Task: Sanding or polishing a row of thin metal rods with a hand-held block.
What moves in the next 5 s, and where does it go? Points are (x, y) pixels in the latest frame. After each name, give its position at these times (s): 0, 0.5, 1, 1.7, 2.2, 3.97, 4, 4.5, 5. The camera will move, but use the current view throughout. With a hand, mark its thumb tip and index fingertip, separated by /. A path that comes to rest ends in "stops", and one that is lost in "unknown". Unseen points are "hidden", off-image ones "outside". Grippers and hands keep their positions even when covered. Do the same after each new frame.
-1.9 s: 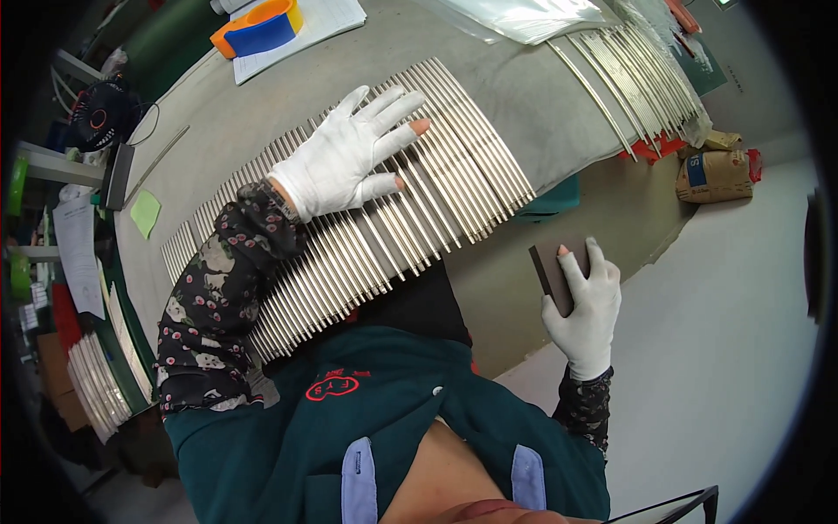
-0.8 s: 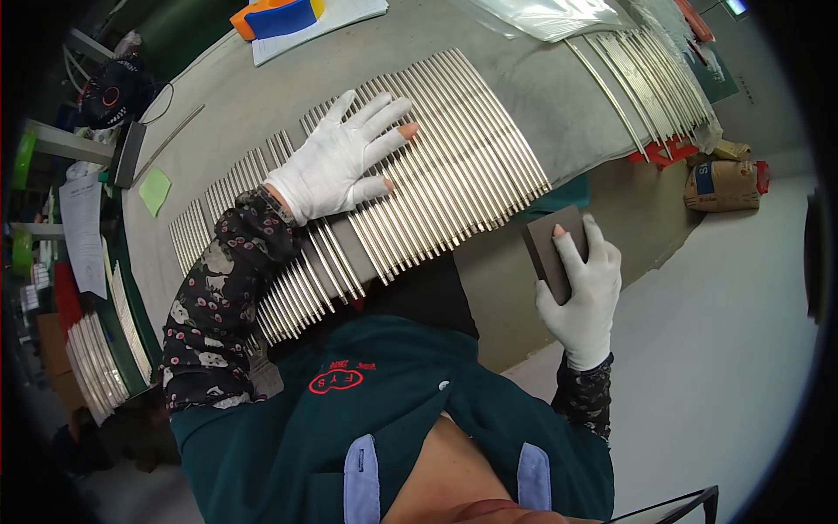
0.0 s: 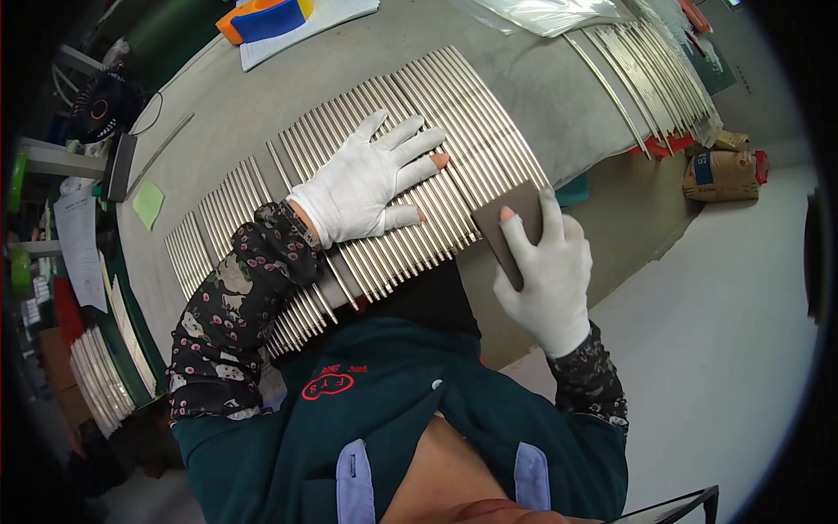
brown sanding block: (512, 227) (542, 274) (494, 205) (528, 256) (524, 281) (516, 265) (514, 261) (518, 283) (504, 250)
left hand: (425, 222)/(443, 156) (423, 216)/(448, 141) (420, 219)/(435, 143) (412, 231)/(434, 150) (413, 230)/(433, 153) (411, 243)/(428, 163) (411, 243)/(427, 164) unknown
right hand: (508, 266)/(508, 214) (535, 303)/(543, 252) (494, 249)/(495, 195) (522, 296)/(528, 243) (523, 313)/(522, 263) (513, 306)/(515, 253) (510, 302)/(512, 250) (516, 318)/(514, 270) (500, 288)/(502, 233)

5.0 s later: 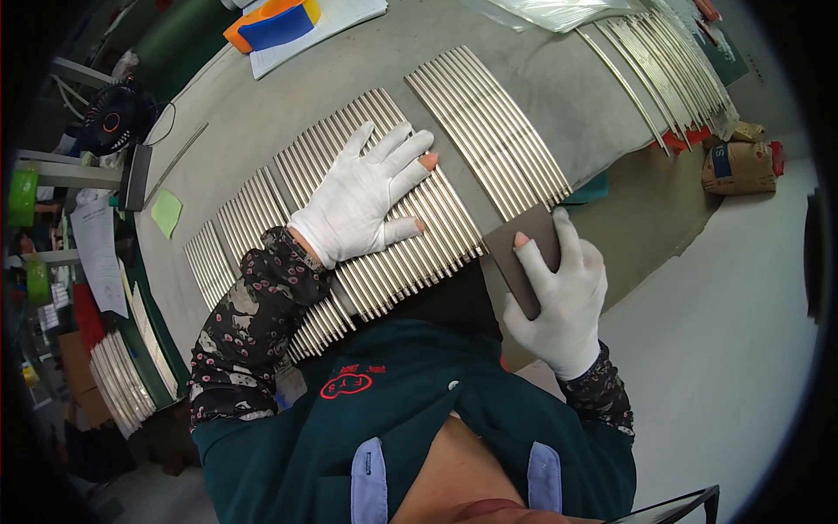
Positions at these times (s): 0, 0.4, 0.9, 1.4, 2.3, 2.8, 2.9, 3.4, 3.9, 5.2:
brown sanding block: (524, 253) (513, 249) (487, 212) (487, 199) (590, 248) (557, 218) (545, 194) (550, 192) (588, 89) (570, 91)
row of thin metal rods: (377, 211) (375, 211) (372, 211) (376, 208) (379, 200) (381, 197) (383, 196) (383, 193) (370, 213) (390, 181)
right hand: (520, 292)/(522, 237) (519, 292)/(513, 237) (488, 252)/(483, 195) (487, 242)/(482, 186) (575, 283)/(592, 230) (550, 256)/(557, 202) (538, 234)/(543, 180) (547, 231)/(547, 181) (557, 119)/(582, 78) (562, 119)/(576, 85)

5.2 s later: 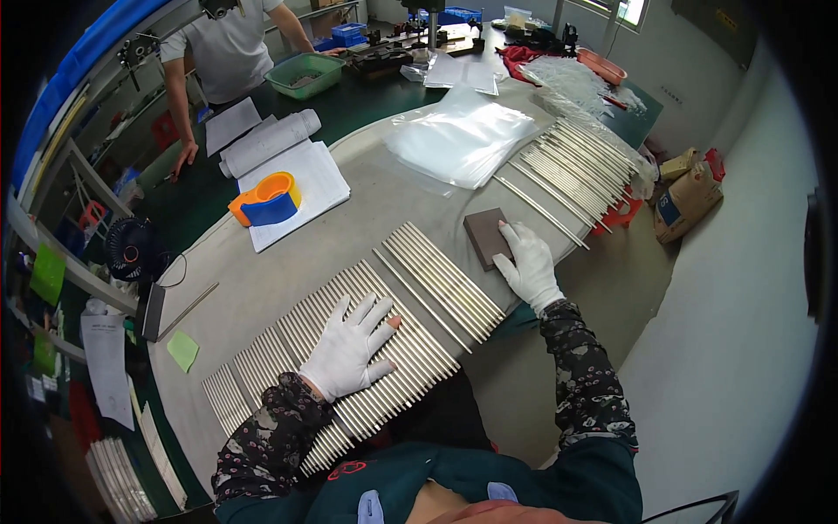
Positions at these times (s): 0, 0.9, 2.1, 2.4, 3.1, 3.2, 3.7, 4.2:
row of thin metal rods: (352, 345) (357, 352) (361, 356) (362, 350) (348, 366) (348, 362) (351, 366) (352, 373)
left hand: (393, 366)/(394, 320) (402, 295)/(402, 243) (391, 278)/(397, 235) (396, 273)/(401, 234) (409, 292)/(410, 250) (409, 292)/(410, 251) (407, 297)/(408, 256) (422, 293)/(421, 252)
right hand: (496, 258)/(503, 223) (501, 260)/(510, 226) (494, 265)/(506, 230) (496, 259)/(507, 224) (501, 271)/(514, 232) (508, 270)/(518, 232) (517, 269)/(518, 238) (532, 265)/(530, 237)

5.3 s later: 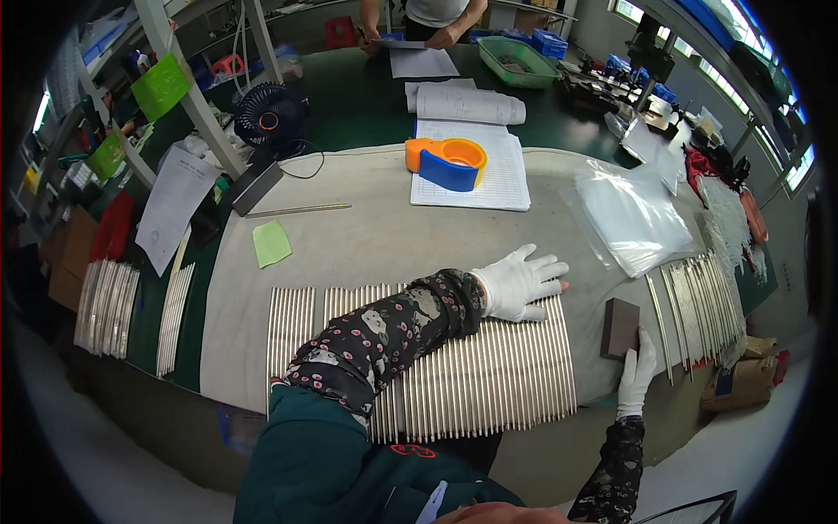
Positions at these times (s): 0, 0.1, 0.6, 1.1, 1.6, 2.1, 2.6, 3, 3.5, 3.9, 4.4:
left hand: (541, 320)/(560, 286) (529, 309)/(547, 276) (430, 278)/(442, 245) (433, 275)/(443, 244) (435, 271)/(447, 241) (443, 274)/(455, 246) (359, 405)/(386, 352) (314, 422)/(330, 371) (352, 460)/(367, 408) (366, 458)/(371, 395) unknown
right hand: (631, 354)/(642, 330) (654, 354)/(667, 328) (629, 436)/(614, 413) (596, 472)/(573, 452) (566, 508)/(535, 494) outside/(493, 522) (424, 429)/(428, 367) (371, 443)/(369, 374) (400, 455)/(410, 388) (374, 457)/(381, 392) (368, 451)/(377, 390)

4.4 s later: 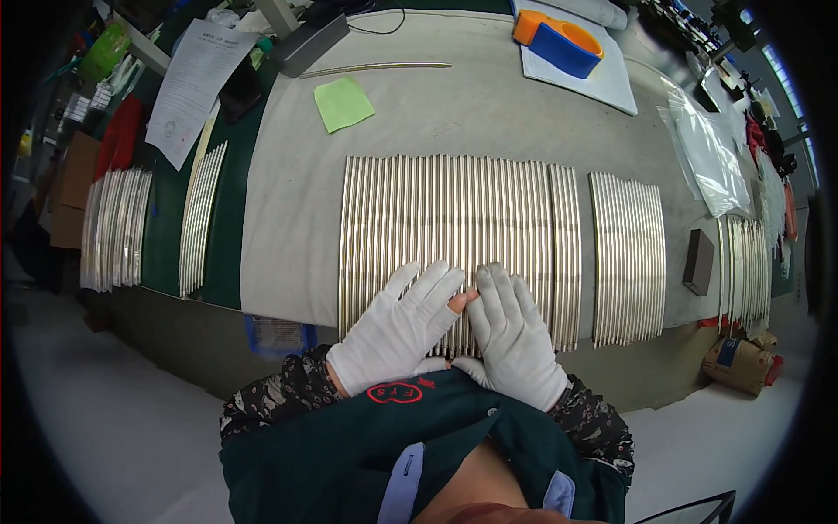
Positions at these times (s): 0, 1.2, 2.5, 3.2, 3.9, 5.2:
right hand: (456, 362)/(476, 289) (467, 372)/(485, 287) (596, 305)/(633, 258) (605, 298)/(640, 257) (606, 300)/(643, 259) (572, 354)/(584, 356)

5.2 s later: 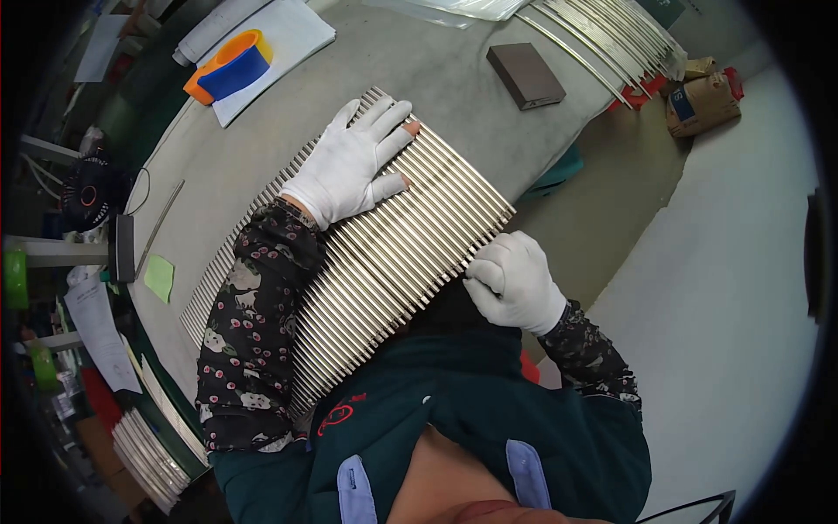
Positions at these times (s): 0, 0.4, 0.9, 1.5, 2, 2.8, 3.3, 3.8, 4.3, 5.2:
brown sanding block: (525, 75) (525, 75) (525, 75) (521, 74) (549, 134) (545, 130) (554, 177) (541, 208) (515, 193) (549, 235)
left hand: (411, 181)/(413, 124) (413, 176)/(416, 119) (419, 174)/(419, 118) (413, 180)/(414, 123) (419, 166)/(423, 112) (411, 174)/(417, 119) (409, 173)/(415, 121) (407, 180)/(412, 125) (412, 178)/(416, 122) (414, 169)/(420, 116)
right hand: (469, 281)/(475, 276) (480, 265)/(489, 263) (504, 251)/(515, 251) (507, 97)/(535, 58) (545, 168)/(562, 127) (533, 157)/(564, 119) (547, 212)/(571, 159) (533, 248)/(544, 193) (510, 228)/(510, 176) (546, 269)/(549, 222)

